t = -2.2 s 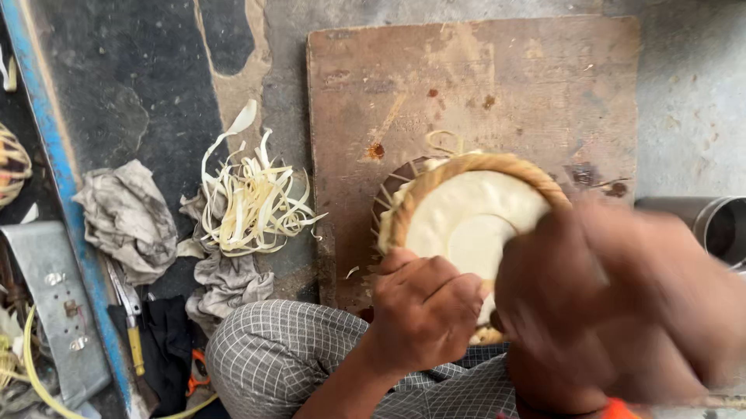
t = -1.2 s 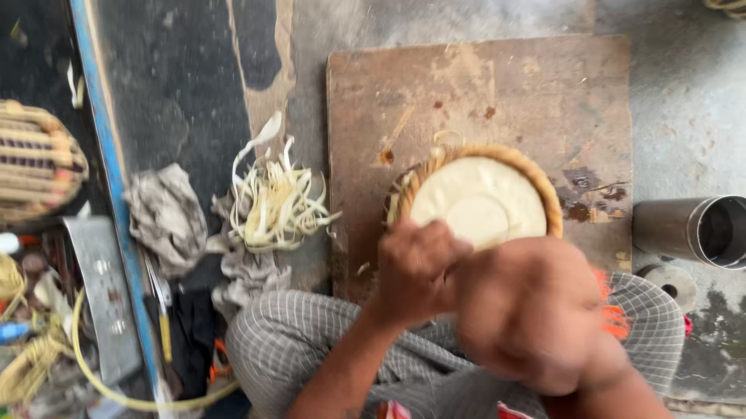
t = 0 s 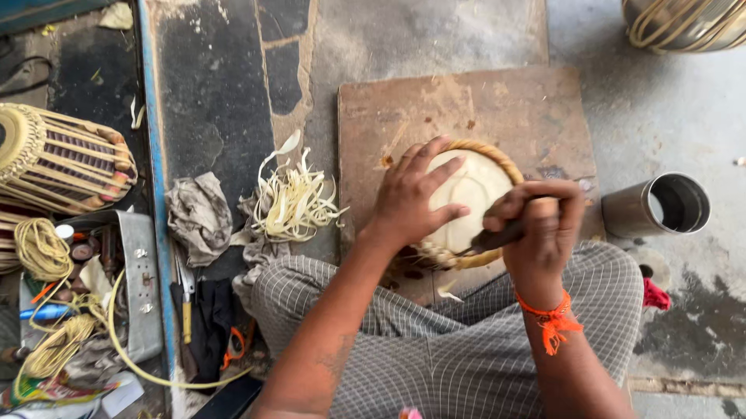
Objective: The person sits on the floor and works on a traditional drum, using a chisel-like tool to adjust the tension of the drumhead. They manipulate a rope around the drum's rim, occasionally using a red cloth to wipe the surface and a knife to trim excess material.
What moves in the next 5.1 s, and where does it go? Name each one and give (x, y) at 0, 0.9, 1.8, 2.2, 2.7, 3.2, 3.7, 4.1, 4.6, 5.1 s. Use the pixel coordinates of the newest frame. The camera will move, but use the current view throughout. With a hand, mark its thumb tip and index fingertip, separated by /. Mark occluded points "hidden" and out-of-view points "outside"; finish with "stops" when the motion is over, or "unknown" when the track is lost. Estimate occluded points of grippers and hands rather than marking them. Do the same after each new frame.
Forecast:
wooden-handled awl: (495, 239) (471, 207) (471, 207) (471, 207) (471, 207) (471, 207) (471, 207) (471, 207) (487, 187) (474, 183)
pale rawhide lacing strip: (448, 291) (441, 286) (453, 291) (455, 300) (448, 290) (449, 285) (459, 292) (458, 291) (460, 293) (461, 282)
left hand: (463, 210)/(457, 159) (418, 254)/(418, 258) (431, 267)/(450, 271) (458, 294)/(462, 282) (442, 271)/(443, 268) (439, 262)/(439, 261) (450, 267)/(450, 265) (449, 265)/(448, 262) (454, 266)/(453, 262) (448, 261)/(458, 244)
right hand: (528, 196)/(518, 192) (449, 294)/(456, 286) (461, 292)/(457, 298) (469, 311)/(468, 301) (491, 288)/(493, 277) (486, 289)/(486, 278) (470, 277)/(475, 261) (466, 274)/(479, 266) (492, 183)/(497, 162) (464, 193)/(481, 156)

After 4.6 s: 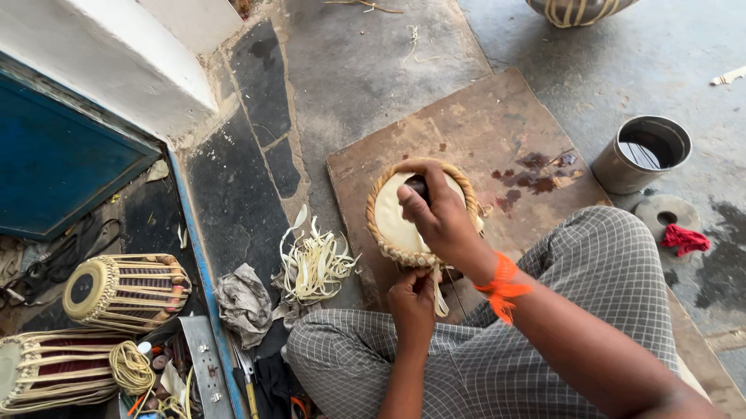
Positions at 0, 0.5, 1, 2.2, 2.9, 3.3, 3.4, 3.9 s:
wooden-handled awl: (417, 192) (407, 192) (396, 182) hidden hidden hidden hidden hidden
pale rawhide lacing strip: (438, 292) (433, 286) hidden (427, 266) (432, 271) (426, 269) (416, 272) (432, 245)
left hand: (434, 270)/(433, 267) (423, 266)/(424, 249) (431, 265)/(433, 246) (428, 269)/(409, 247) (431, 266)/(413, 247) stops
right hand: (407, 188)/(410, 170) (393, 204)/(399, 169) (386, 176)/(376, 168) (450, 285)/(444, 272) (434, 268)/(421, 247) (427, 265)/(420, 252) (424, 259)/(420, 248) (432, 236)/(439, 230)

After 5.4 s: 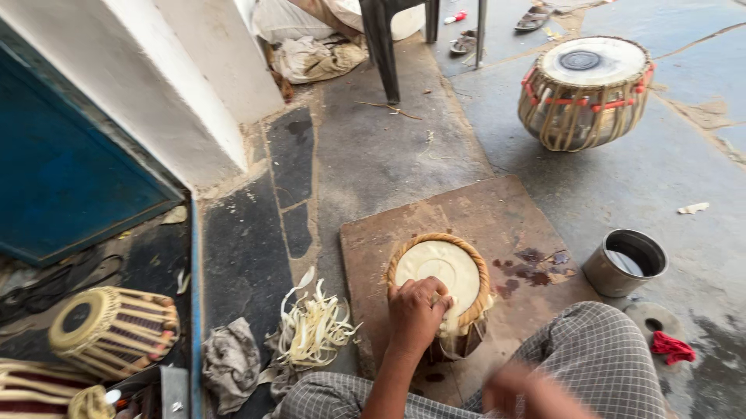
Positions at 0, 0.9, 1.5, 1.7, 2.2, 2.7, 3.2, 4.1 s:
wooden-handled awl: hidden (547, 339) (462, 265) (438, 254) (433, 243) (404, 232) (396, 242) (518, 358)
small drum with cream skin and braided rim: (438, 283) (450, 290) (448, 282) (446, 280) (437, 277) (411, 263) (408, 263) (413, 273)
left hand: (452, 300)/(441, 294) (473, 292)/(426, 241) (474, 291)/(427, 240) (473, 290)/(426, 240) (466, 283)/(423, 241) (422, 299)/(424, 283) (420, 301)/(424, 282) (420, 305)/(415, 288)
right hand: (511, 351)/(514, 340) (555, 307)/(543, 296) (489, 243)/(490, 233) (444, 236)/(454, 226) (434, 213)/(443, 210) (406, 198)/(403, 210) (390, 213)/(382, 208) (532, 375)/(521, 357)

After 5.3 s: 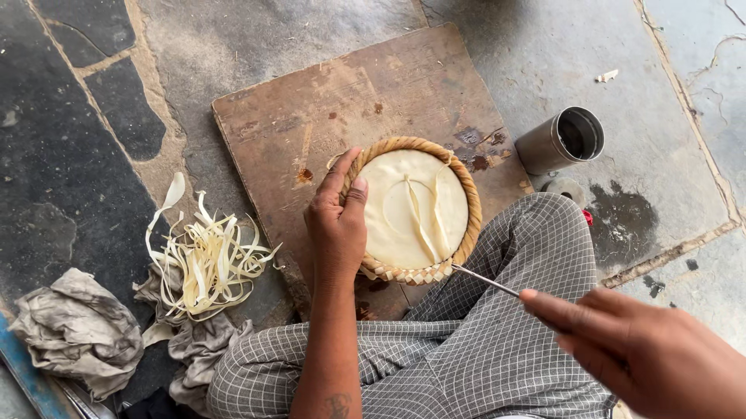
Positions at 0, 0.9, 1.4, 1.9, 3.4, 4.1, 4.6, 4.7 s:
wooden-handled awl: (539, 303) (554, 305) (541, 312) (514, 322) (510, 327) stops
small red cloth: (587, 218) (587, 218) (587, 218) (587, 218) hidden (459, 204) (449, 204) (446, 214)
small drum with cream skin and braided rim: (411, 211) (410, 210) (410, 210) (409, 208) (395, 202) (406, 199) stops
left hand: (362, 177)/(355, 148) (360, 177)/(352, 149) (358, 177)/(350, 147) (356, 178)/(345, 146) (345, 164)/(334, 135) (359, 154)/(348, 126) stops
right hand: (564, 342)/(535, 295) (555, 324)/(523, 286) (538, 333)/(520, 300) (519, 328)/(495, 299) (566, 114)/(565, 109) (488, 229)/(475, 203) (472, 233)/(458, 228) (470, 239)/(455, 233)

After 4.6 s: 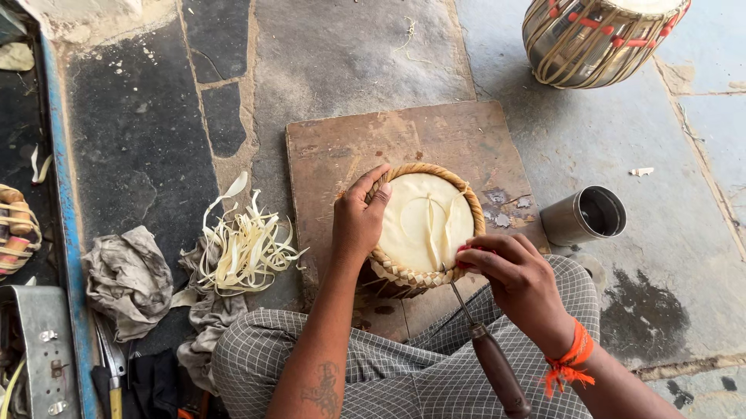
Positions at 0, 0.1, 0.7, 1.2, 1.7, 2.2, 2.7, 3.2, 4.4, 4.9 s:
small red cloth: (465, 251) (461, 260) (481, 260) (472, 237) (464, 254) (464, 208) (456, 194) (473, 196) (488, 216) (522, 195)
left hand: (389, 184)/(385, 166) (388, 184)/(384, 167) (389, 188)/(385, 168) (382, 189)/(379, 172) (386, 187)/(384, 168) (388, 188)/(386, 168) (388, 189)/(385, 167) (388, 191)/(384, 172) (389, 196)/(384, 175) (443, 224)/(427, 202)
right hand: (473, 268)/(459, 257) (471, 273)/(456, 262) (478, 267)/(483, 260) (474, 247)/(472, 232) (474, 270)/(462, 267) (472, 210)/(468, 208) (465, 197)/(464, 192) (481, 199)/(477, 191) (512, 220)/(510, 210) (588, 201)/(586, 192)

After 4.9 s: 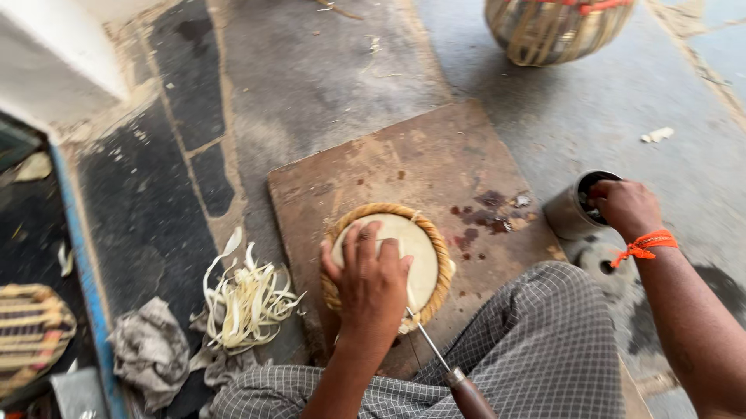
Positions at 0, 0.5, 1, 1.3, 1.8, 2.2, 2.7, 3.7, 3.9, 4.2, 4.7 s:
small red cloth: (505, 213) (536, 184) (404, 221) (365, 232) (338, 263) (330, 257) (321, 250) (359, 290) (353, 287) (348, 252) hidden
pale rawhide lacing strip: (408, 287) (398, 301) (401, 305) (404, 304) hidden hidden hidden hidden hidden hidden hidden
left hand: (413, 261)/(392, 243) (371, 274)/(365, 269) (369, 273)/(365, 267) (372, 271)/(365, 271) (297, 260)/(316, 238) (282, 258)/(313, 238) (280, 255)/(315, 236) (285, 251)/(319, 235) stops
right hand: (593, 198)/(590, 189) (543, 188)/(538, 174) (402, 222)/(396, 211) (362, 236)/(353, 226) (349, 269)/(339, 270) (341, 260)/(335, 255) (331, 264)/(316, 249) (359, 297)/(355, 287) (356, 288)/(352, 279) (342, 259)/(340, 253) (345, 206)/(348, 203)

